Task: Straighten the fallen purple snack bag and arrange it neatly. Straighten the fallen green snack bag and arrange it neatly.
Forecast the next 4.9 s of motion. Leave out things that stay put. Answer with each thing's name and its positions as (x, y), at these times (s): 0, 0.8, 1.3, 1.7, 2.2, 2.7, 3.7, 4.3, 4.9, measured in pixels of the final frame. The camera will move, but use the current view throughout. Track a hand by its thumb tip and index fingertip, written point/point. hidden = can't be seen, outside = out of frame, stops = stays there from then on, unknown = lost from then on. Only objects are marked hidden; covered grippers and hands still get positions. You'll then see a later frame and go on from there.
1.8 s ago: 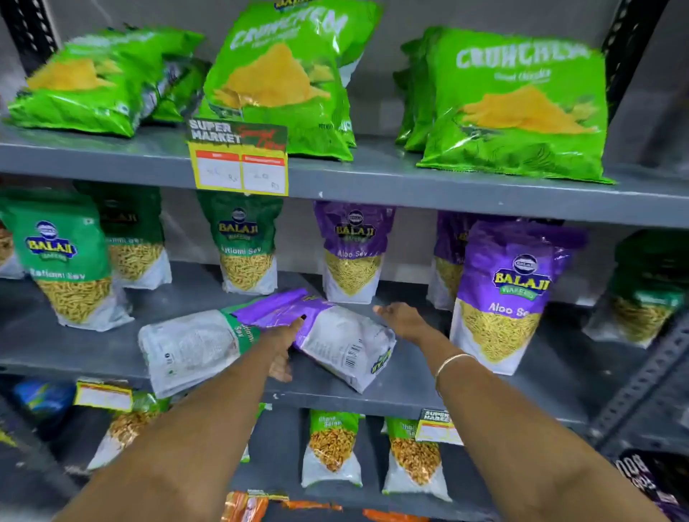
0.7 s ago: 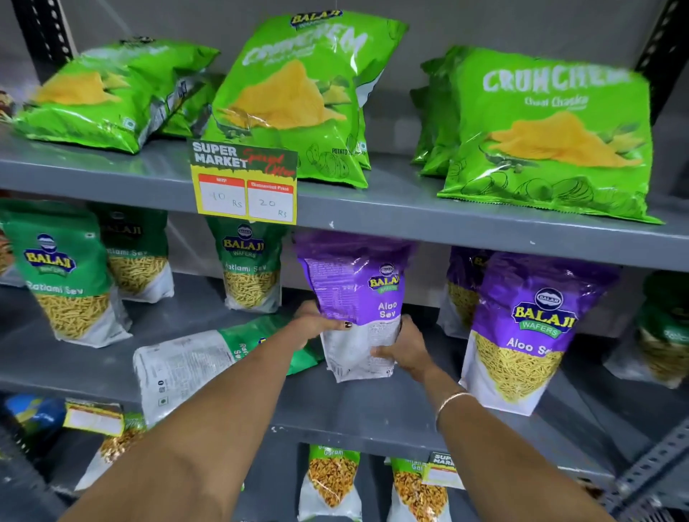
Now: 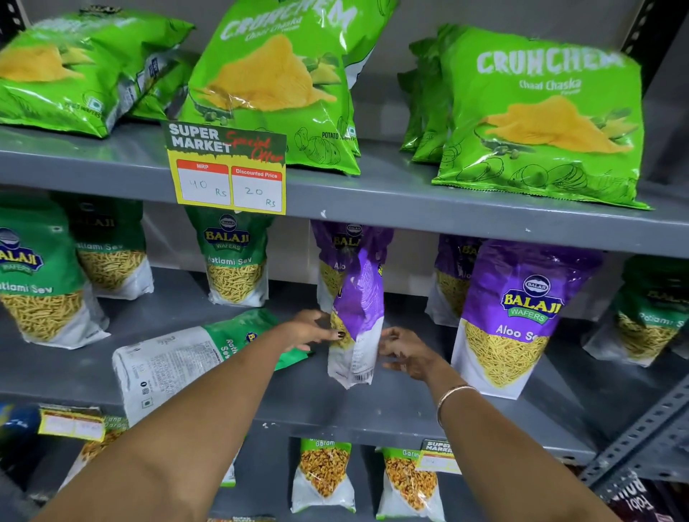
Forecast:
purple Aloo Sev snack bag: (357, 314) (359, 300) stops
green Ratlami Sev snack bag: (199, 361) (199, 361) (199, 361) (159, 355) (96, 345) (137, 281) (164, 296) (191, 286) (191, 283)
left hand: (339, 336)/(331, 321) (334, 335)/(314, 314) (309, 328)/(297, 317) unknown
right hand: (379, 354)/(376, 340) (378, 344)/(374, 323) (380, 371)/(391, 361) (262, 364)/(268, 392) (213, 336)/(221, 336) (209, 296)/(237, 274) (189, 338)/(227, 303) (224, 320)/(247, 301) (219, 329)/(229, 322)

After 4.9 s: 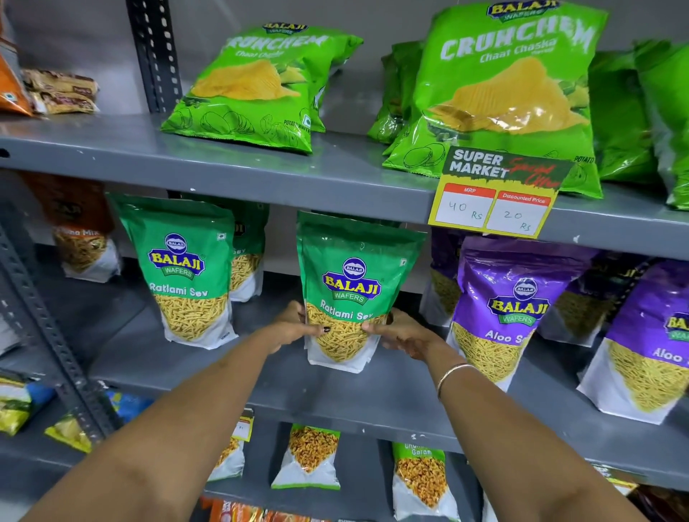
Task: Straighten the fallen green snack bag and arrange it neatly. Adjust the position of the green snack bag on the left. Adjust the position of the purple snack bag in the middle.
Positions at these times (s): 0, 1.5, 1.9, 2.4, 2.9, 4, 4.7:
green Ratlami Sev snack bag: (350, 293) (352, 293) (352, 293) (352, 293) (350, 302) (343, 324) (331, 327)
green Ratlami Sev snack bag: (181, 271) (161, 301) stops
left hand: (323, 330)/(308, 319) (142, 357)/(146, 340) (122, 387)/(121, 383) (295, 353)/(286, 334) (324, 358)/(313, 339) (315, 384)/(304, 362) (440, 385)/(418, 377)
right hand: (363, 337)/(365, 330) (152, 355)/(189, 332) (167, 355)/(220, 336) (349, 355)/(384, 345) (348, 363)/(365, 332) (338, 392)/(363, 354) (484, 379)/(522, 367)

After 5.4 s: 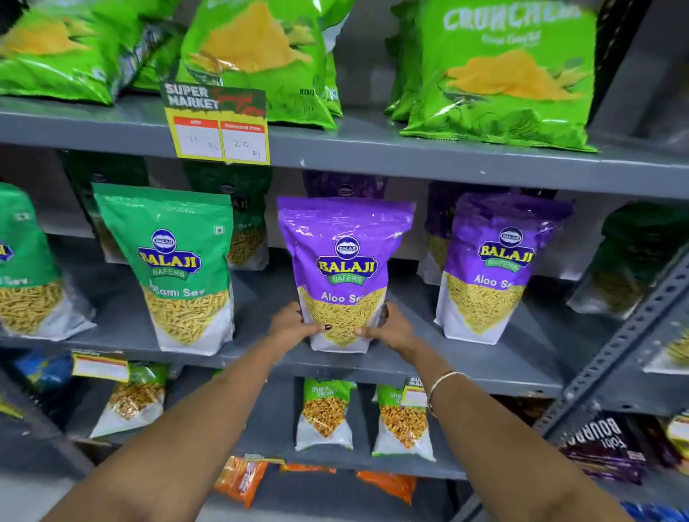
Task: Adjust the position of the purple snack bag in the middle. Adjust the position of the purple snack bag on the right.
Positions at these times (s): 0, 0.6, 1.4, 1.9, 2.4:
purple Aloo Sev snack bag: (493, 267) (493, 267) (493, 267) (501, 283) (509, 298)
left hand: (335, 329)/(314, 319) (324, 338)/(309, 322) (454, 320)/(427, 308) (470, 337)/(460, 324) (482, 351)/(451, 336)
right hand: (357, 333)/(369, 309) (353, 343)/(370, 317) (489, 317)/(520, 306) (498, 341)/(498, 316) (511, 356)/(512, 330)

